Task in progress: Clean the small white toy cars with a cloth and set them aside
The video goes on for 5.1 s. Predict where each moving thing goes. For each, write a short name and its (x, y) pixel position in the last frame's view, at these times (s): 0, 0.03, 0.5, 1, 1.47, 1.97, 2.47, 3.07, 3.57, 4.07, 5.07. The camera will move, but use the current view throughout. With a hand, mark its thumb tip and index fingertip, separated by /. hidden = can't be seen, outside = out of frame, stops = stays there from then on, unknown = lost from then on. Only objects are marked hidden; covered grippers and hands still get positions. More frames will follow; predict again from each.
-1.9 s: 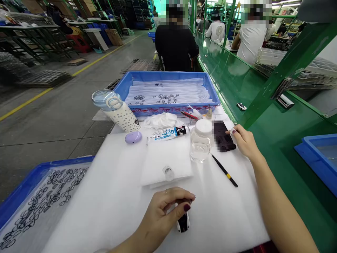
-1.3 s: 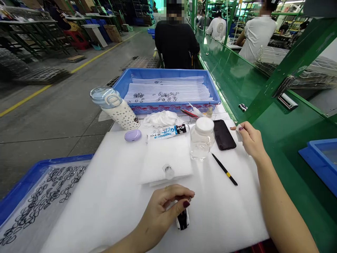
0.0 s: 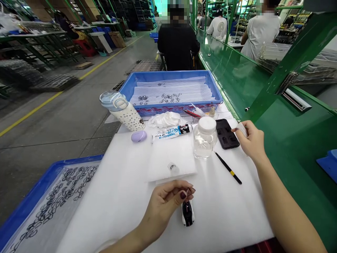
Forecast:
white wiping cloth: (241, 129) (245, 129) (188, 186) (184, 187) (184, 185) (189, 180) (189, 179) (185, 185) (191, 183) (191, 179) (210, 215)
small black ring-shaped trim piece: (189, 193) (189, 192) (180, 190) (176, 192) hidden hidden hidden (181, 180) (181, 179) (177, 186) (186, 186)
left hand: (187, 190)/(191, 188) (187, 190)/(191, 188) (179, 187)/(183, 183) (178, 187)/(182, 187) (181, 187)/(181, 190) unknown
right hand: (239, 130)/(238, 130) (241, 129)/(240, 130) (188, 192)/(189, 190) (187, 194)/(182, 194) (192, 191)/(187, 197) (194, 186)/(187, 185) (193, 184)/(190, 189) (188, 193)/(193, 199) (198, 189)/(191, 192) (199, 179)/(192, 185) (204, 225)/(212, 230)

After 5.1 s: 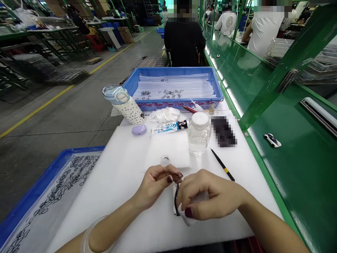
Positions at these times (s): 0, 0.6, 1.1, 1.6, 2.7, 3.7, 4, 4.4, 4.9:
white and black toy car: (177, 202) (177, 202) (177, 202) (177, 202) (171, 198) (168, 203) (165, 206) (163, 214) (158, 215)
white wiping cloth: (194, 205) (213, 225) (194, 206) (202, 187) (189, 198) (187, 201) (188, 199) (189, 200) (185, 200)
small black ring-shaped trim piece: (176, 178) (181, 184) (176, 184) (180, 181) hidden hidden hidden hidden hidden
left hand: (174, 177)/(178, 175) (181, 183)/(182, 180) (177, 185)/(180, 181) (181, 182)/(181, 180) (177, 210)/(178, 202) (173, 206)/(176, 194) (175, 207)/(176, 186) (183, 217)/(175, 189) (175, 209)/(174, 191)
right hand: (186, 213)/(193, 219) (192, 209)/(204, 218) (191, 240)/(194, 211) (199, 213)/(199, 200) (186, 200)/(188, 197) (181, 202)/(185, 198) (183, 201)/(186, 199) (186, 202)/(186, 200) (178, 202)/(185, 198)

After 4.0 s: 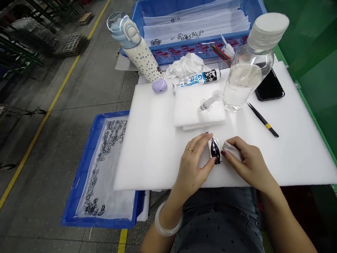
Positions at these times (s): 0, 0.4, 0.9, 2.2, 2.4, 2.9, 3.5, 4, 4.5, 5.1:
white and black toy car: (215, 150) (212, 157) (209, 157) outside stops
white and black toy car: outside outside outside outside outside (222, 167) (227, 169) (229, 167) (222, 161) (218, 161)
white wiping cloth: (232, 149) (233, 150) (227, 150) (280, 146) stops
clear plastic syringe: (210, 101) (210, 101) (210, 101) (210, 101) (210, 101) (210, 101) (209, 109) (235, 134) (293, 156) (274, 152)
left hand: (214, 157)/(216, 137) (222, 165)/(213, 141) (215, 158)/(213, 142) (208, 159)/(212, 149) (209, 160)/(213, 149) (202, 161)/(207, 143) (211, 168)/(221, 149) (213, 163)/(220, 147) (219, 162)/(222, 146) (220, 161)/(222, 146)
right hand: (224, 151)/(225, 150) (226, 152)/(226, 151) (217, 152)/(223, 150) outside outside (232, 152)/(219, 149) (199, 114)/(198, 114) (224, 141)/(227, 145) unknown

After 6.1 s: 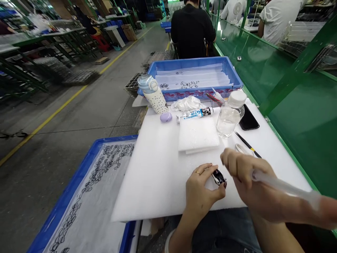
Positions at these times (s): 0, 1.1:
clear plastic syringe: (279, 186) (196, 135)
right hand: (290, 170)/(244, 181) (267, 100)/(264, 103)

